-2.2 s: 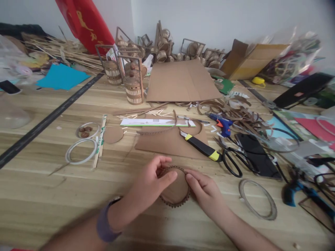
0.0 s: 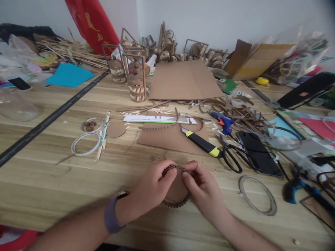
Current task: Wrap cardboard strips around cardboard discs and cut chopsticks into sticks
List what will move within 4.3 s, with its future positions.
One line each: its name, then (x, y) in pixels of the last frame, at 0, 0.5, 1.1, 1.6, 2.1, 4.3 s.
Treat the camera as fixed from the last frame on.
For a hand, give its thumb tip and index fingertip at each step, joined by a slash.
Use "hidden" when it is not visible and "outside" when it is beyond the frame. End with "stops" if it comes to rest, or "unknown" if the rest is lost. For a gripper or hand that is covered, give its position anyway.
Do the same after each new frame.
cardboard disc with corrugated rim: (176, 187) (175, 183) (174, 178) (184, 187) (181, 198) (169, 180)
left hand: (175, 168)/(179, 174) (179, 168)/(180, 169) (174, 163)/(173, 166) (180, 164)/(193, 179) (180, 168)/(205, 194) unknown
right hand: (183, 171)/(181, 174) (180, 168)/(179, 173) (181, 168)/(180, 174) (182, 167)/(185, 176) (179, 178)/(174, 181) (164, 205)/(175, 158)

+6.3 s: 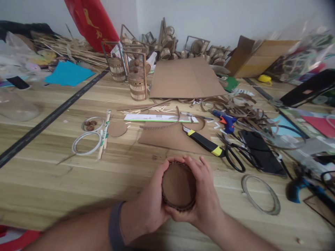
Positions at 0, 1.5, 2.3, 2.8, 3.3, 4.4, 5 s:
cardboard disc with corrugated rim: (178, 185) (167, 144) (163, 130) stops
flat cardboard disc: (117, 128) hidden (173, 179) (172, 176) (171, 171) (164, 145) (164, 145)
long corrugated cardboard strip: (163, 126) (163, 126) (182, 139) (188, 167) (188, 167) (201, 170) (196, 168)
thin roll of double-sided tape: (261, 194) (261, 194) (261, 194) (261, 194) (261, 194) hidden (289, 194)
left hand: (170, 162)/(180, 163) (117, 128)/(121, 128) (173, 174)/(174, 167) (168, 187)/(172, 183) (174, 182)/(174, 166) (165, 176)/(174, 178) (163, 176)/(171, 181)
right hand: (165, 203)/(185, 156) (164, 154)/(166, 132) (189, 142)/(178, 140) (198, 170)/(194, 174) (199, 171)/(195, 174) (219, 187)/(215, 187) (290, 222)/(299, 226)

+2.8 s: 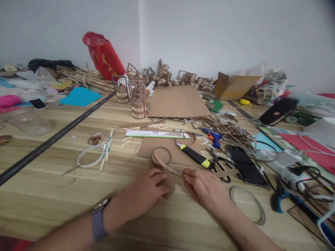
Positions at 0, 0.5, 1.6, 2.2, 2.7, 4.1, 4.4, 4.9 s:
flat cardboard disc: (166, 186) (165, 182) (160, 158) stops
long corrugated cardboard strip: (177, 174) (177, 173) (190, 178) (187, 178) hidden (174, 189) (176, 164) (188, 172)
thin roll of double-sided tape: (248, 205) (248, 205) hidden (252, 193) (179, 167) (183, 191) (179, 205) (183, 212)
left hand: (163, 198)/(166, 195) (168, 194)/(168, 177) (160, 186)/(168, 189) (158, 187)/(166, 193) unknown
right hand: (186, 178)/(183, 181) (187, 179)/(184, 182) (204, 193)/(202, 194) (252, 215)/(261, 219) (175, 177)/(173, 180) (178, 173)/(181, 178) (161, 190)/(167, 195) (164, 191)/(173, 195)

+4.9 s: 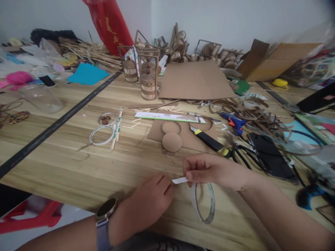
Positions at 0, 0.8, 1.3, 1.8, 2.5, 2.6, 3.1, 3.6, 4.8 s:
long corrugated cardboard strip: (205, 158) (235, 177) (236, 177) (236, 176) (236, 177) (236, 177) (242, 177) (194, 180) (194, 180)
thin roll of double-sided tape: (203, 201) (200, 201) (201, 198) (201, 196) (202, 196) (202, 196) (205, 199) (225, 198) (229, 197)
left hand: (166, 192)/(170, 190) (162, 183)/(168, 185) (164, 182)/(169, 187) (165, 181)/(170, 190) (165, 189)/(167, 193) (166, 189)/(167, 193) (169, 182)/(169, 191) (170, 183)/(175, 188) (169, 184)/(176, 187)
right hand: (182, 177)/(189, 181) (178, 181)/(185, 186) (178, 180)/(180, 184) (178, 179)/(179, 184) (179, 179)/(179, 184) (179, 180)/(179, 185) (184, 177)/(191, 187) (200, 182)/(205, 186) (204, 182)/(206, 186)

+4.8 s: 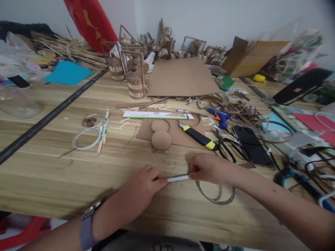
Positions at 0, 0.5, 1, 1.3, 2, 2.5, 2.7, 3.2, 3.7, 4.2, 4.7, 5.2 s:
long corrugated cardboard strip: (183, 175) (182, 176) (183, 175) (183, 176) (187, 176) (181, 184) (185, 184) (191, 184) (191, 184) (192, 184) (159, 185) (159, 185)
thin roll of double-sided tape: (216, 188) (216, 189) (216, 189) (216, 188) (214, 188) (209, 195) (220, 197) (232, 198) (231, 199) (231, 198) (231, 199) (248, 199)
left hand: (160, 182)/(167, 184) (153, 182)/(162, 180) (159, 182)/(159, 189) (157, 185)/(158, 190) (179, 182)/(181, 185) (162, 192)/(168, 195) (158, 193)/(163, 194) (154, 192)/(169, 188) (154, 191)/(169, 188) (165, 198)/(171, 194) (194, 194)/(197, 189) (194, 190)/(200, 184)
right hand: (193, 176)/(196, 180) (191, 175)/(195, 179) (192, 175)/(196, 180) (192, 176)/(196, 179) (192, 176)/(195, 179) (190, 184)/(197, 191) (199, 186)/(203, 190) (208, 185)/(217, 190) (207, 183)/(215, 187) (207, 183)/(214, 187) (206, 183)/(217, 189) (225, 185)/(226, 190)

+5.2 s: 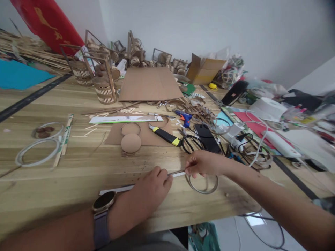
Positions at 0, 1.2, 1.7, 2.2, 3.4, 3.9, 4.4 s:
long corrugated cardboard strip: (130, 188) (133, 186) (109, 184) (92, 179) (90, 178) (92, 178) (94, 183)
thin roll of double-sided tape: (202, 181) (204, 184) (180, 170) (154, 154) (155, 155) (153, 161) (156, 160)
black scissors: (187, 142) (187, 142) (187, 142) (187, 142) (188, 143) (202, 163) (164, 198)
left hand: (163, 185)/(169, 178) (164, 180)/(168, 182) (161, 162)/(161, 168) (142, 153)/(141, 158) (137, 156)/(140, 161) (142, 157)/(145, 159) (140, 165)/(148, 159)
right hand: (186, 173)/(188, 178) (187, 171)/(189, 175) (170, 165)/(167, 168) (154, 168)/(144, 152) (192, 143)/(188, 136) (196, 157)/(185, 157) (153, 193)/(152, 207)

